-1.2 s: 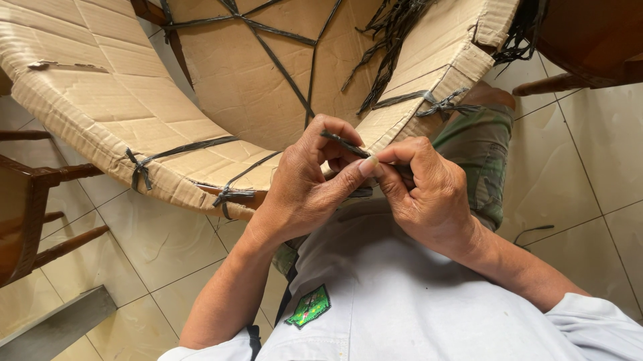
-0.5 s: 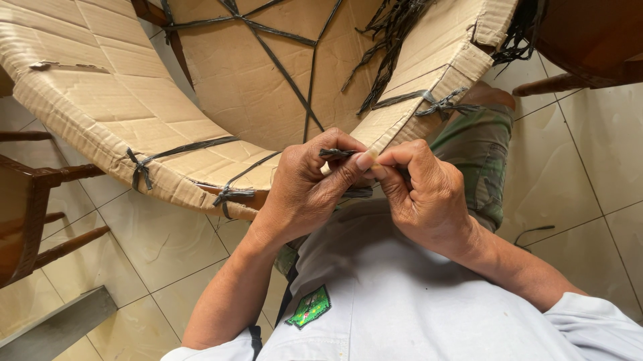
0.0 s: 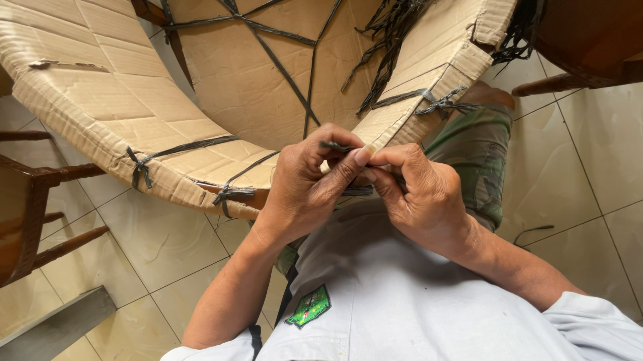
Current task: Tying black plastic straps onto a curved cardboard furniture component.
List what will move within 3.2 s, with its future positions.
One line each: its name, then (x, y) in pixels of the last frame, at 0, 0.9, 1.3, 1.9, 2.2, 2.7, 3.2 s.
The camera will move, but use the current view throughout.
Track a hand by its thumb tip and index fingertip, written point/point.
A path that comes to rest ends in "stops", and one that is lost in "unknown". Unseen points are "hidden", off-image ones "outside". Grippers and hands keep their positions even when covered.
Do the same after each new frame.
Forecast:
black plastic strap: (360, 154) (357, 157) (354, 163) (359, 164) (360, 166) (359, 165) (364, 168)
left hand: (368, 161)/(366, 156) (352, 179)/(333, 127) (344, 177)/(334, 137) (357, 179)/(357, 164) (361, 176)/(355, 167) (355, 175)/(356, 171) (344, 169)/(338, 155)
right hand: (368, 170)/(377, 157) (373, 166)/(364, 154) (374, 170)/(360, 160) (372, 171)/(365, 166) (370, 175)/(366, 176) (371, 173)/(379, 171) (423, 159)/(427, 163)

